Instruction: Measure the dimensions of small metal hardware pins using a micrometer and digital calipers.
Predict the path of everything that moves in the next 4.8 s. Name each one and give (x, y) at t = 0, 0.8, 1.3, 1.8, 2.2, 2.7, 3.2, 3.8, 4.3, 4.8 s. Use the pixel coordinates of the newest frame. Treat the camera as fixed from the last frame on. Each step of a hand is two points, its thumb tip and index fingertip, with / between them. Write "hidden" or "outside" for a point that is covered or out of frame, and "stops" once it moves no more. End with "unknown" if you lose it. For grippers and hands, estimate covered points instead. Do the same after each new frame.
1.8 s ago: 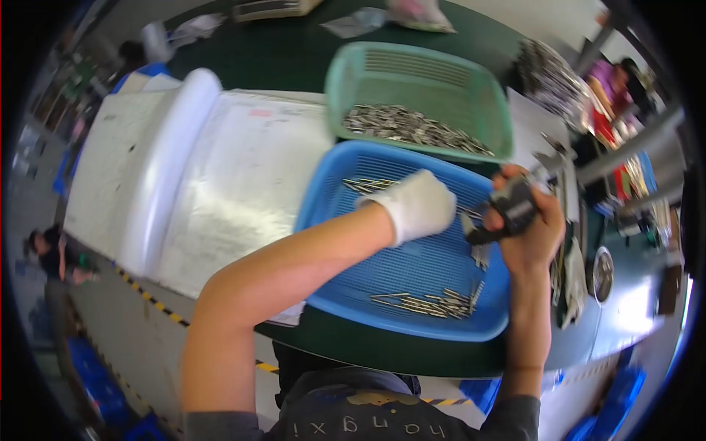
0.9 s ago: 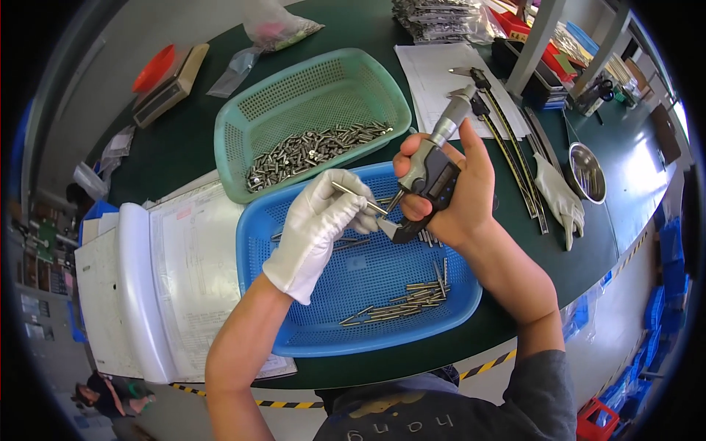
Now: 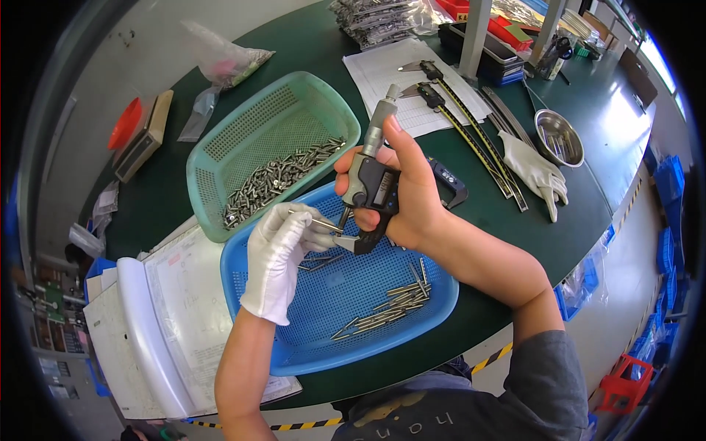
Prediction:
grey and black digital micrometer: (371, 183) (374, 185) (372, 185) (374, 183) (369, 183) (374, 168) (446, 122) (434, 133) (443, 135) (436, 132)
slim steel pin: (317, 222) (333, 227) (336, 228) (347, 230) (348, 232) (280, 212) (289, 214) (291, 207) (307, 196) (311, 200)
left hand: (305, 216)/(311, 215) (322, 221)/(325, 220) (308, 209)/(321, 218) (321, 215)/(332, 221) (324, 218)/(331, 221) (255, 198)/(271, 203) (271, 189)/(276, 198) (269, 185)/(277, 197) (278, 173)/(296, 187) (281, 169)/(300, 186)
right hand: (398, 115)/(342, 168) (397, 119)/(345, 170) (392, 123)/(339, 166) (395, 123)/(342, 164) (391, 121)/(341, 168) (397, 127)/(348, 139) (438, 108)/(444, 117) (422, 124)/(441, 122) (451, 128)/(453, 115) (443, 162)/(449, 145)

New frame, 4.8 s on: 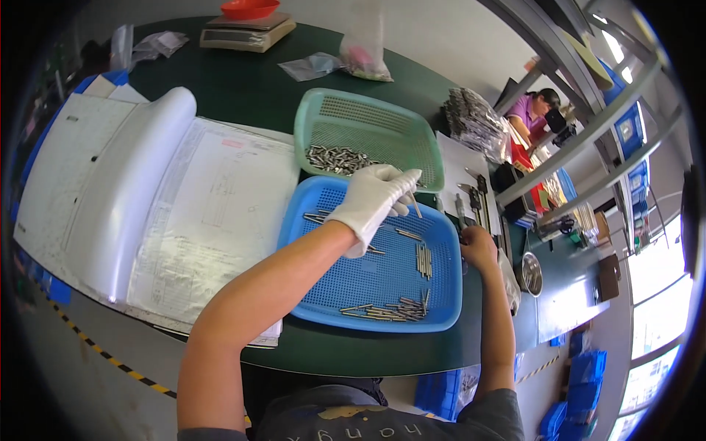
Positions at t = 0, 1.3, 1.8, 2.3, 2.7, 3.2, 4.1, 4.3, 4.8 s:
grey and black digital micrometer: (464, 224) (471, 224) (468, 226) (496, 212) (504, 208) (507, 202) (506, 203) (507, 205) (509, 208)
slim steel pin: (415, 204) (406, 220) (409, 222) (410, 225) (408, 241) (411, 245) (406, 249) stops
left hand: (419, 172)/(411, 190) (418, 188)/(398, 202) (420, 192)/(401, 205) (420, 192)/(402, 209) (416, 208)/(401, 220) (425, 212)/(399, 226) (423, 213)/(399, 229) stops
right hand: (456, 245)/(464, 237) (468, 233)/(478, 221) (466, 211)/(464, 222) (485, 207)/(445, 194) (505, 198)/(443, 209) (504, 205)/(441, 210) (507, 206)/(436, 216) (510, 208)/(433, 219) (510, 217)/(433, 224)

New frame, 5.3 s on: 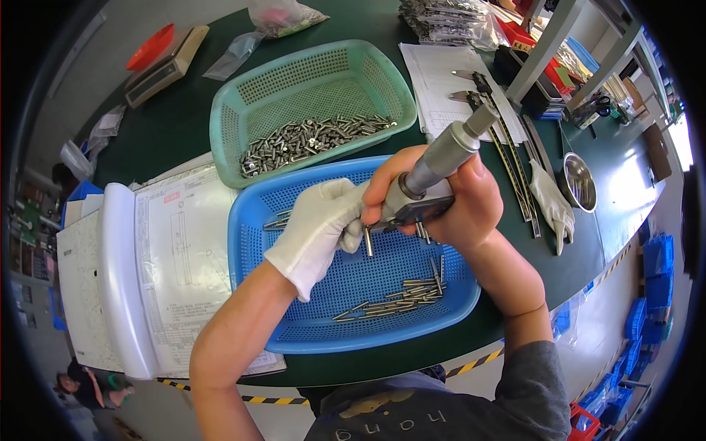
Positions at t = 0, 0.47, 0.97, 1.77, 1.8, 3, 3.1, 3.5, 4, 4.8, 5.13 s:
grey and black digital micrometer: (419, 194) (413, 198) (455, 185) (470, 123) (470, 123) (470, 131) stops
digital caliper with black and yellow scale: (475, 103) (475, 103) (475, 103) (475, 103) (475, 103) (477, 99) (491, 100) (428, 90) (385, 110) (369, 124) (379, 121)
slim steel pin: (367, 237) (368, 237) (370, 229) (387, 180) (389, 178) (346, 159) (337, 158) (279, 151) (309, 155) (321, 168) (325, 168)
left hand: (370, 179)/(356, 208) (370, 180)/(358, 208) (362, 172)/(353, 203) (347, 177)/(349, 182) (347, 177)/(352, 180) (328, 163)/(343, 151) (343, 155)/(359, 146) (295, 148)/(302, 133) (293, 151)/(297, 142) (313, 166)/(332, 152) (321, 177)/(329, 151)
right hand: (484, 146)/(376, 195) (477, 143)/(373, 199) (460, 142)/(370, 188) (452, 122)/(462, 123) (454, 122)/(466, 121) (482, 119)/(492, 122) (498, 117)/(506, 118) (444, 131)/(465, 106) (406, 150)/(419, 126) (392, 160)/(407, 137) (395, 160)/(416, 141)

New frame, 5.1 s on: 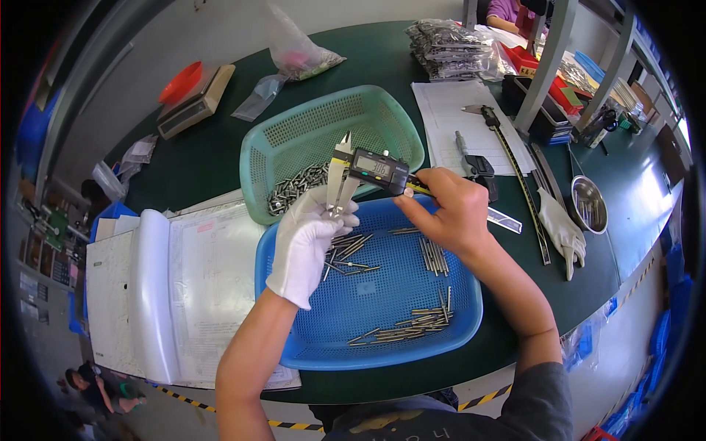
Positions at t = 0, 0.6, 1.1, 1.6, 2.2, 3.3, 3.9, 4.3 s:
digital caliper with black and yellow scale: (378, 170) (386, 167) (382, 173) (399, 146) (397, 147) (386, 167) stops
slim steel pin: (334, 212) (339, 202) (335, 214) (339, 219) hidden (361, 316) hidden hidden
left hand: (336, 217)/(343, 194) (351, 212)/(356, 205) (355, 214)/(350, 200) (359, 220)/(359, 213) (342, 254)/(344, 255) (344, 211)/(334, 211) (352, 214)/(351, 200) (352, 214)/(359, 203)
right hand: (401, 200)/(421, 182) (409, 195)/(420, 177) (407, 199)/(425, 180) (421, 177)/(433, 158) (415, 178)/(428, 158) (409, 193)/(422, 178) stops

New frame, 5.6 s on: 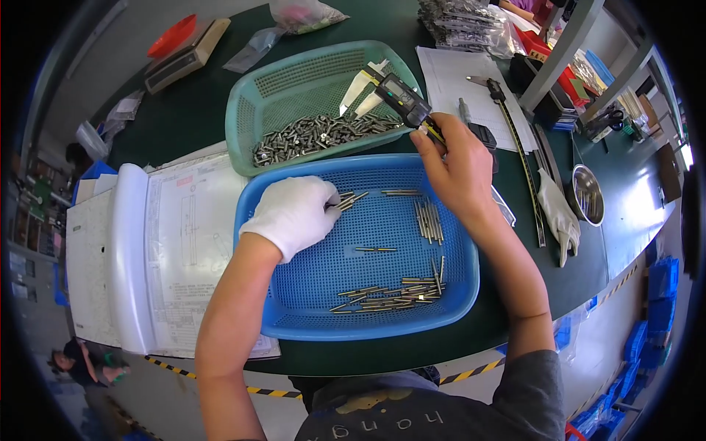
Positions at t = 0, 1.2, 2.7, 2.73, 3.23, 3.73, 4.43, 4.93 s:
digital caliper with black and yellow scale: (403, 100) (391, 118) (381, 125) (381, 125) (402, 103) (285, 183) (276, 273) (267, 283)
slim steel pin: hidden (334, 151) (338, 159) (337, 159) (359, 205) (372, 241) stops
left hand: (335, 211)/(327, 209) (335, 154)/(336, 152) (336, 171)/(344, 161) (336, 172)/(343, 161) (352, 212)/(360, 206) (304, 145)/(325, 132) (334, 163)/(323, 120) (306, 149)/(316, 129)
right hand: (418, 137)/(434, 123) (411, 149)/(422, 137) (405, 157)/(422, 145) (405, 157)/(423, 145) (418, 140)/(433, 128) (325, 203)/(337, 174) (335, 246)/(316, 236) (315, 246)/(311, 230)

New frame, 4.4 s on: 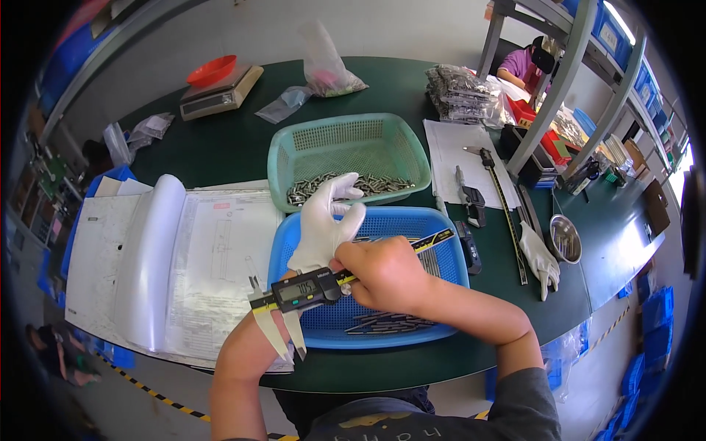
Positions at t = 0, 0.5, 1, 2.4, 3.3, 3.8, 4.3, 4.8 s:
digital caliper with black and yellow scale: (306, 290) (298, 296) (305, 258) (415, 171) (365, 249) (412, 190) (417, 182) (412, 183)
slim steel pin: hidden hidden hidden (350, 188) (339, 187) (332, 186) (373, 200) (376, 200)
left hand: (358, 209)/(351, 175) (338, 195)/(345, 181) (348, 204)/(348, 197) (348, 193)/(358, 189) (385, 233)/(385, 229) (329, 180)/(338, 199) (357, 192)/(365, 212) (358, 192)/(368, 215)
right hand: (356, 272)/(344, 262) (341, 271)/(341, 256) (363, 250)/(352, 210) (424, 200)/(433, 186) (395, 240)/(400, 229) (416, 218)/(439, 192) (425, 210)/(435, 198) (420, 213)/(432, 203)

